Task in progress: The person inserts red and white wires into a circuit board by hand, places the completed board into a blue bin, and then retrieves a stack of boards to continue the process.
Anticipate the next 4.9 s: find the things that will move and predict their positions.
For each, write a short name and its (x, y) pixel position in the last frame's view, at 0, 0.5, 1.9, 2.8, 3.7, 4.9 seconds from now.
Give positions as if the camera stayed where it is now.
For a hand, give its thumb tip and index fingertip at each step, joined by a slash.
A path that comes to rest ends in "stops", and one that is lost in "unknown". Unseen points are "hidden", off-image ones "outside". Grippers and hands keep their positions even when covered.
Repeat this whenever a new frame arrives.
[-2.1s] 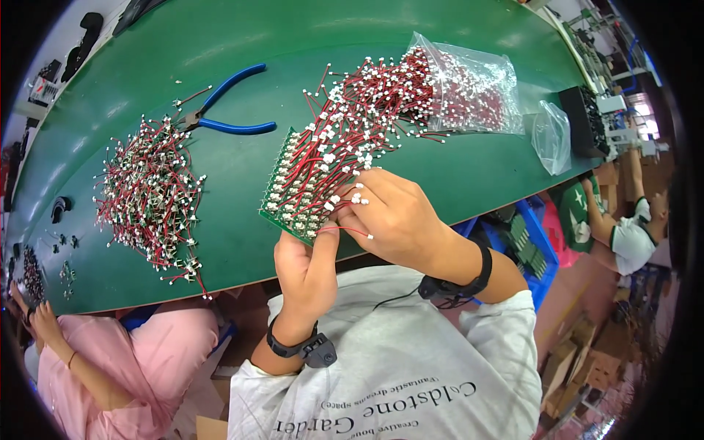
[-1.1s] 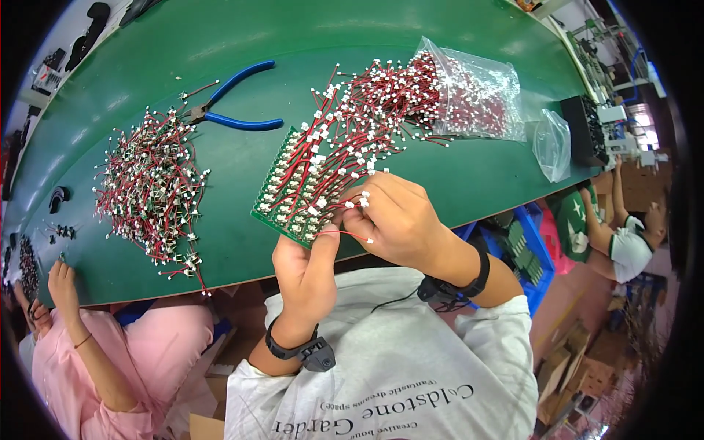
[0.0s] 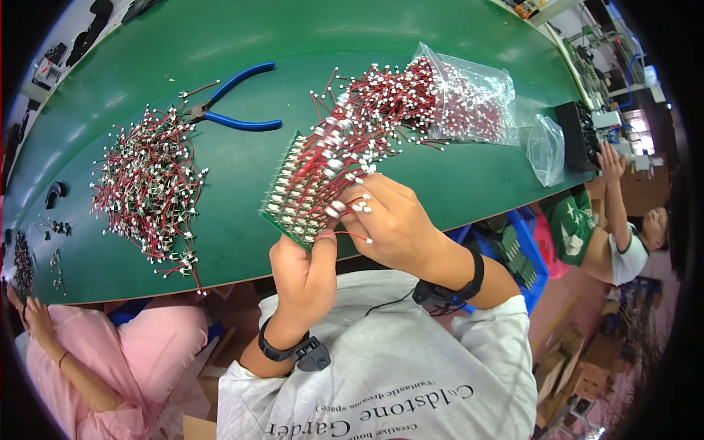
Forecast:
green circuit board with red wires: (300, 192) (220, 211) (246, 180) (284, 188) (282, 189) (252, 180)
red wire with white connectors: hidden hidden (338, 164) (334, 222) (330, 224) hidden
left hand: (326, 228)/(328, 208) (247, 238)/(237, 206) (273, 209)/(267, 177) (313, 223)/(312, 199) (306, 222)/(310, 198) (282, 209)/(276, 187)
right hand: (350, 215)/(344, 208) (378, 158)/(375, 144) (338, 149)/(336, 143) (321, 218)/(323, 192) (324, 213)/(320, 192) (321, 205)/(319, 201)

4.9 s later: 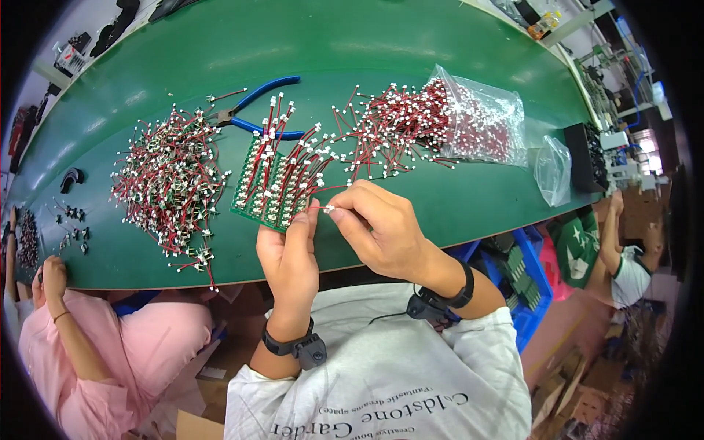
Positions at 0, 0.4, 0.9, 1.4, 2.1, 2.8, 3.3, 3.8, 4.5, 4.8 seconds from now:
green circuit board with red wires: (273, 185) (270, 184) (283, 188) (288, 188) (291, 191) (298, 192) (292, 197) (282, 196) (296, 197) (297, 200)
red wire with white connectors: (320, 208) (317, 204) (325, 205) (333, 213) (335, 219) (331, 217) (337, 224) (330, 227) (329, 226) (328, 233)
left hand: (300, 214)/(295, 193) (296, 212)/(292, 191) (311, 215)/(305, 192) (313, 220)/(310, 196) (315, 223)/(316, 199) (317, 225)/(319, 200) (316, 230)/(318, 207) (310, 230)/(308, 205) (317, 234)/(319, 211) (317, 237)/(323, 217)
right hand: (337, 212)/(336, 208) (329, 213)/(330, 206) (330, 211)/(330, 202) (328, 211)/(323, 199) (332, 213)/(327, 202) (333, 217)/(324, 203) (334, 221)/(329, 206) (332, 218)/(332, 204) (331, 227)/(326, 209) (335, 229)/(326, 212)

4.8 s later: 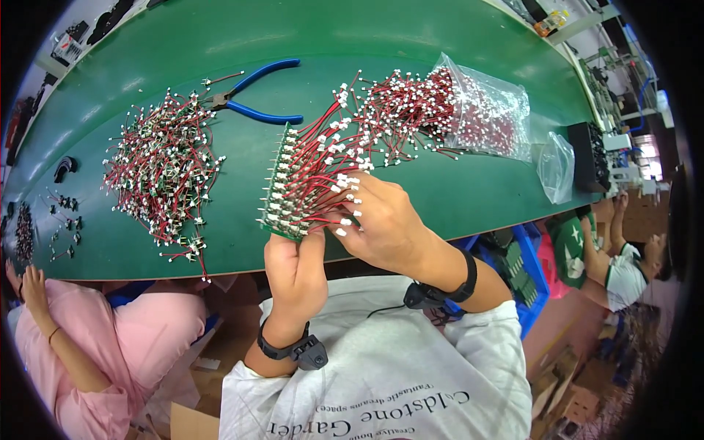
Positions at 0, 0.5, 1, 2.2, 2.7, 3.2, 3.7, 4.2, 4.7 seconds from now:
green circuit board with red wires: (294, 187) (246, 183) (274, 182) (294, 182) (240, 196) (242, 199) (243, 204) (260, 206) (274, 211)
red wire with white connectors: hidden hidden hidden hidden (353, 172) (347, 174) (328, 201) (310, 219) (318, 218)
left hand: (314, 227)/(321, 205) (278, 210)/(268, 180) (307, 223)/(297, 187) (313, 222)/(314, 193) (268, 227)/(257, 193) (261, 232)/(251, 202) (278, 248)/(252, 203) (307, 267)/(264, 213) (320, 266)/(281, 224)
right hand: (333, 218)/(324, 201) (336, 202)/(341, 196) (325, 203)/(327, 199) (329, 216)/(323, 205) (380, 164)/(374, 153) (354, 189)/(344, 181) (339, 199)/(335, 194) (311, 231)/(307, 224) (318, 239)/(317, 232)

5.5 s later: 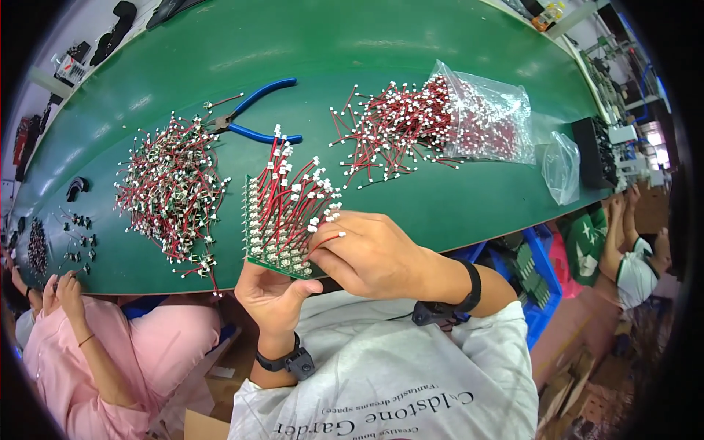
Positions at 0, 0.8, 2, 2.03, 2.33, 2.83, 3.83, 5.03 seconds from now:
green circuit board with red wires: (277, 229) (242, 216) (268, 233) (268, 233) (268, 232) (268, 233) (275, 233) (249, 225)
red wire with white connectors: (322, 241) (294, 225) hidden hidden hidden hidden hidden hidden
red wire with white connectors: hidden (348, 137) (310, 241) (310, 241) (312, 240) (313, 241) (316, 241) hidden
left hand: (320, 285)/(280, 242) (284, 260)/(247, 234) (315, 280)/(280, 247) (315, 280)/(281, 247) (314, 286)/(278, 248) (316, 289)/(277, 249) (321, 288)/(284, 245) (285, 270)/(250, 242)
right hand: (319, 255)/(322, 250) (354, 139)/(352, 135) (317, 266)/(314, 256) (316, 266)/(315, 256) (319, 263)/(318, 263) (318, 262)/(319, 261) (317, 266)/(317, 260) (361, 103)/(350, 93)

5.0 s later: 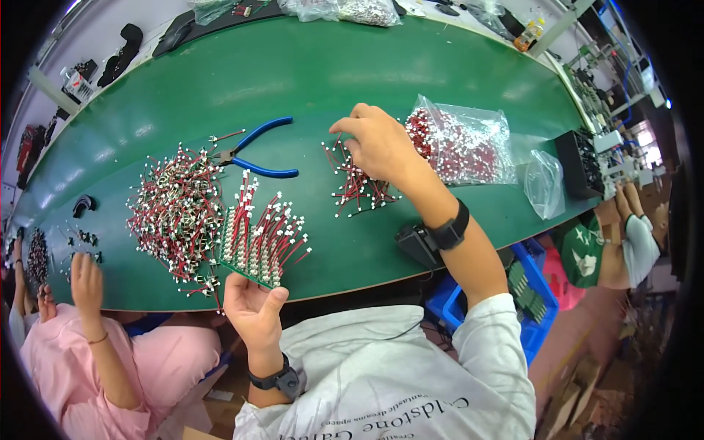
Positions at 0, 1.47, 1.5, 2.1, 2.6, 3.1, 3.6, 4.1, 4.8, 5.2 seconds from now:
green circuit board with red wires: (252, 249) (270, 253) (270, 253) (274, 256) (277, 257) (281, 258) (285, 255) (405, 292) (513, 269) (530, 245)
red wire with white connectors: hidden (308, 253) (308, 254) (309, 259) (311, 259) (316, 263) (324, 263) hidden hidden hidden
left hand: (284, 289)/(252, 264) (303, 299)/(270, 265) (303, 298)/(271, 265) (302, 297)/(276, 271) (307, 300)/(282, 274) (311, 302)/(288, 276) (315, 302)/(287, 274) (376, 319)/(385, 284) (399, 294)/(401, 287) (399, 289)/(399, 283)
right hand: (350, 139)/(340, 129) (312, 289)/(307, 279) (312, 289)/(307, 279) (319, 294)/(314, 284) (324, 297)/(322, 288) (331, 300)/(328, 289) (330, 294)/(329, 285) (435, 301)/(425, 275) (519, 276)/(514, 273) (529, 250)/(521, 251)

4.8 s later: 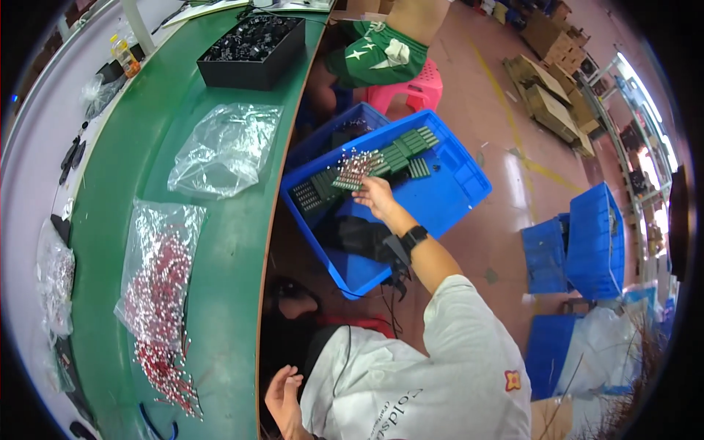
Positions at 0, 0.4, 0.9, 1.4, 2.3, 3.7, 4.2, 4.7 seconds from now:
green circuit board with red wires: (354, 173) (342, 132) (355, 129) (355, 129) (355, 129) (355, 129) (355, 129) hidden
stack of green circuit boards: (380, 164) (380, 164) (380, 164) (361, 168) (360, 167) (367, 173) (384, 185) (297, 199)
left hand: (291, 377)/(289, 366) (293, 362)/(292, 353) (288, 360)/(285, 349) (295, 350)/(293, 343) (297, 348)/(294, 341) (294, 353)/(292, 346) (294, 358)/(293, 349) (305, 364)/(302, 353)
right hand: (362, 175)/(356, 178) (343, 141)/(341, 150) (375, 190)/(376, 191) (367, 165)/(358, 181) (361, 167)/(356, 172) (368, 175)/(368, 175) (403, 185)/(384, 177) (344, 166)/(305, 156)

